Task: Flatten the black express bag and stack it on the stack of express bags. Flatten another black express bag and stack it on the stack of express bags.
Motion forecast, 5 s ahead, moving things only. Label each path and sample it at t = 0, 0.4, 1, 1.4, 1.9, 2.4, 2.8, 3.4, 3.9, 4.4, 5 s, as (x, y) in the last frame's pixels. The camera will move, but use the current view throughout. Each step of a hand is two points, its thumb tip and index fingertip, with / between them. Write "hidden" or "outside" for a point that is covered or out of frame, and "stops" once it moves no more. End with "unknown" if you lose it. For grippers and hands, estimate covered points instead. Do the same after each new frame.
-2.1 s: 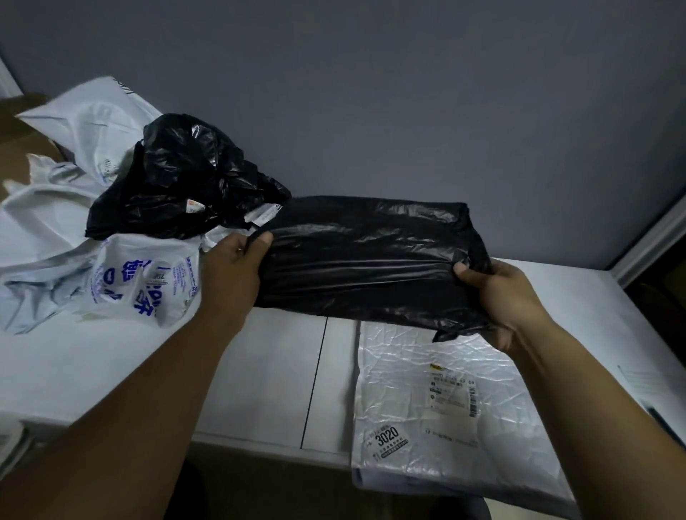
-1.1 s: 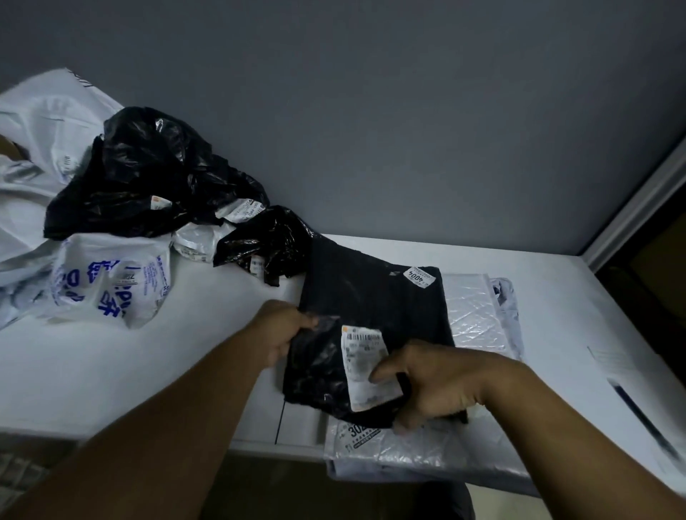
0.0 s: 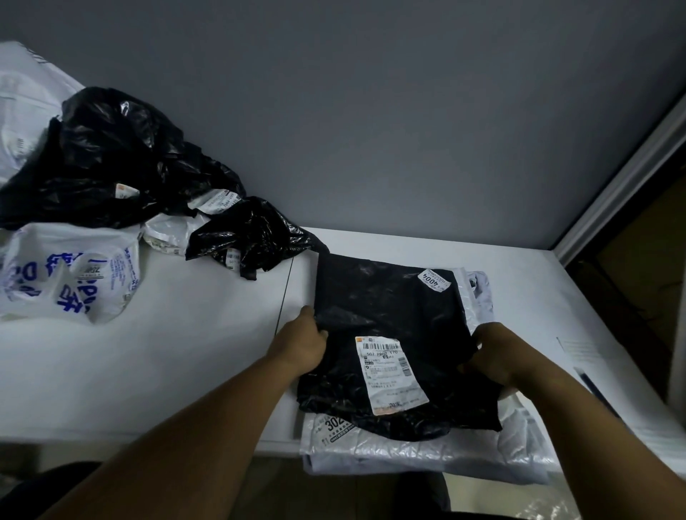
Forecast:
black express bag with 4004 sticker: (394, 345) (397, 346) (390, 357) (388, 359) (390, 339) (389, 345) (379, 354) stops
black express bag with white label: (113, 131) (113, 131) (113, 131) (113, 131) (113, 131) (113, 131) (113, 131) (125, 141) (125, 138) (142, 132) (257, 237)
left hand: (323, 329)/(316, 319) (334, 303)/(324, 282) (375, 300)/(355, 276) (372, 301)/(350, 276) (376, 349)/(360, 314) (358, 328)/(335, 293) (206, 247)/(173, 213) (62, 217)/(56, 196) (65, 218)/(65, 200) (66, 209)/(40, 190) (151, 191)/(188, 198)
right hand: (463, 368)/(471, 354) (443, 326)/(468, 309) (387, 301)/(406, 276) (385, 302)/(406, 279) (386, 333)/(408, 304) (371, 316)/(396, 286) (236, 245)/(266, 212) (84, 194)/(71, 167) (63, 192)/(46, 160) (75, 83)/(59, 49) (224, 308)/(212, 282)

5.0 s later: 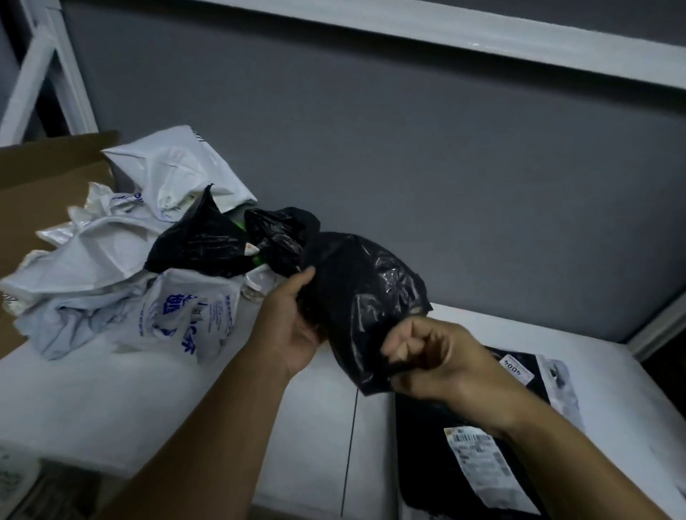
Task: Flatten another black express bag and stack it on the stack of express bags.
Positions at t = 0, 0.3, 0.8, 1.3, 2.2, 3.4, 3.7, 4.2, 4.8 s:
black express bag with white label: (362, 306) (370, 327) (387, 333) (376, 316) (387, 316) (397, 315) (403, 358) (397, 336) (403, 349)
left hand: (312, 265)/(331, 271) (352, 293)/(370, 284) (394, 319)/(385, 287) (387, 292)/(390, 288) (352, 302)/(346, 289) (308, 299)/(317, 306) (351, 291)/(369, 314) (336, 290)/(348, 290) (322, 288)/(328, 284)
right hand: (393, 386)/(386, 361) (435, 302)/(423, 322) (453, 331)/(443, 328) (406, 344)/(419, 302) (482, 302)/(468, 318) (516, 329)/(516, 318) (521, 333)/(522, 320) (485, 327)/(467, 333) (519, 341)/(514, 334)

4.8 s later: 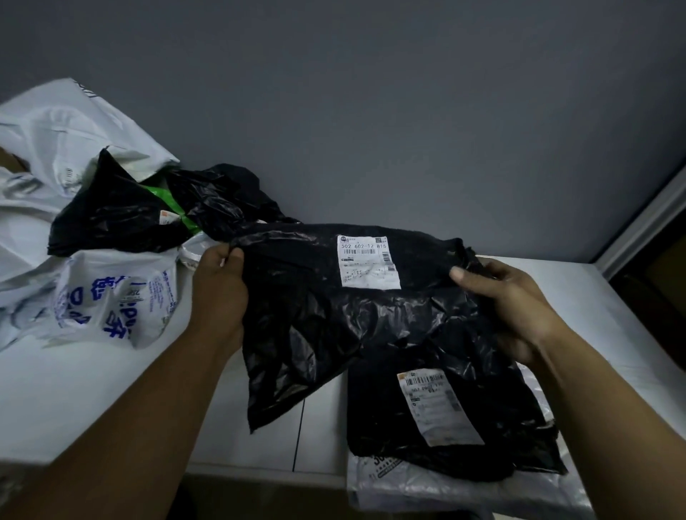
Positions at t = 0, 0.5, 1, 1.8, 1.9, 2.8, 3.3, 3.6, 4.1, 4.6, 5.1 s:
black express bag with white label: (354, 300) (428, 281) (444, 315) (418, 332) (424, 336) (426, 357) (449, 366) (445, 367) (440, 375) (426, 387) (429, 384)
left hand: (235, 249)/(245, 244) (334, 290)/(341, 276) (364, 291)/(357, 305) (372, 349)/(378, 339) (360, 336)/(373, 320) (351, 350)/(341, 376) (355, 364)/(353, 364) (353, 369)/(354, 363) (419, 293)/(406, 269) (418, 307)/(394, 288) (417, 302)/(392, 281)
right hand: (450, 275)/(450, 269) (506, 292)/(519, 259) (521, 331)/(511, 322) (497, 342)/(506, 345) (512, 341)/(515, 343) (524, 373)/(540, 374) (523, 368)/(536, 359) (524, 369)/(533, 364) (445, 285)/(449, 268) (429, 309)/(440, 289) (428, 300)/(444, 279)

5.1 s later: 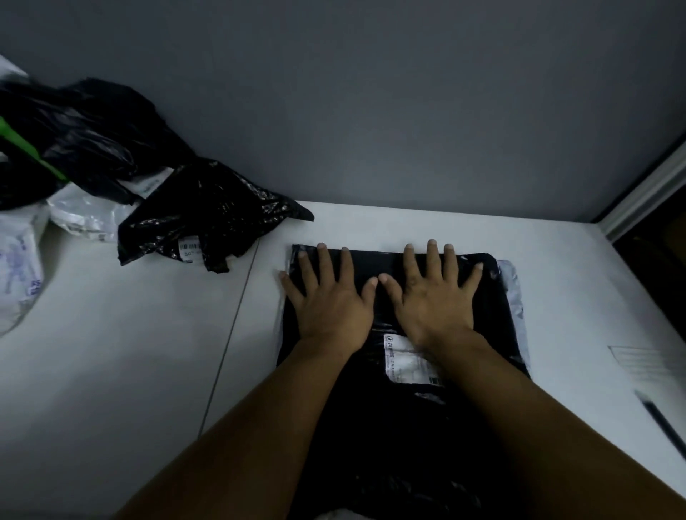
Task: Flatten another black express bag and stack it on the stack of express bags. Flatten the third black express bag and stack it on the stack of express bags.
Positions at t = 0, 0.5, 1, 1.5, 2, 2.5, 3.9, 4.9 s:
black express bag with white label: (391, 370) outside stops
black express bag with 0915 sticker: (102, 134) (102, 134) (114, 133) (109, 105) (92, 34) (193, 194) (280, 199) (269, 216)
crumpled black bag with orange-marked label: (16, 177) (16, 177) outside outside outside (123, 329) outside outside
left hand: (370, 275)/(341, 246) (129, 230)/(129, 212) outside outside outside (22, 294)/(40, 256) (168, 190)/(195, 166) (146, 205)/(203, 205)
right hand: (385, 273)/(410, 243) (228, 236)/(264, 214) (53, 199)/(59, 187) (53, 166)/(60, 153) (29, 129)/(7, 108) (195, 250)/(195, 220) (305, 205)/(328, 233) (310, 218)/(309, 172)

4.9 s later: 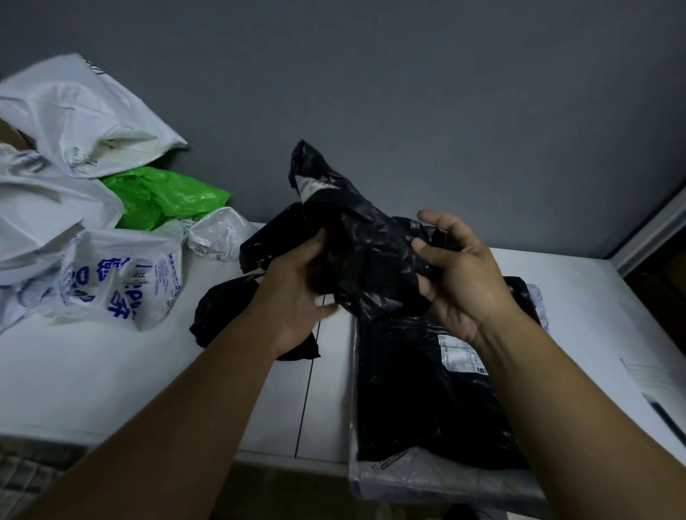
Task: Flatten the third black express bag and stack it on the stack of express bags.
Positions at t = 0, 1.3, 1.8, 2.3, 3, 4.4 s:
black express bag with 0915 sticker: (364, 247) (379, 252) (383, 239) (383, 307) (405, 258) (457, 237)
left hand: (330, 238)/(346, 239) (291, 243)/(299, 235) (274, 230)/(283, 231) (292, 233)/(298, 235) (325, 234)/(328, 219) (424, 314)/(425, 318)
right hand: (415, 249)/(414, 222) (424, 243)/(413, 249) (471, 255)/(480, 231) (487, 242)/(495, 227) (466, 214)/(456, 225) (540, 240)/(550, 225)

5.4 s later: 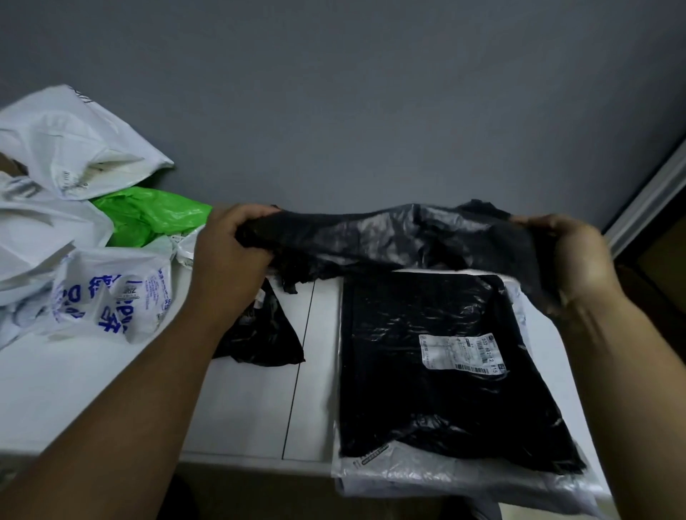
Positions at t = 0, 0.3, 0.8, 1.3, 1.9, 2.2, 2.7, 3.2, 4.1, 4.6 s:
black express bag with 0915 sticker: (402, 241) (390, 248) (436, 325) (444, 359) (436, 364) (434, 362) (435, 367) (427, 364) (426, 369) (431, 357)
left hand: (282, 239)/(277, 207) (267, 224)/(286, 220) (351, 368)/(360, 349) (365, 386)/(357, 386) (349, 301)/(347, 309) (334, 302)/(334, 293) (378, 286)/(367, 262) (409, 294)/(389, 277) (406, 293)/(383, 269) (406, 361)/(386, 333)
right hand: (528, 224)/(511, 218) (544, 210)/(534, 198) (478, 285)/(479, 295) (495, 335)/(494, 322) (497, 315)/(504, 316) (505, 320)/(511, 318) (456, 279)/(473, 268) (419, 295)/(432, 277) (419, 299)/(437, 278) (414, 358)/(432, 329)

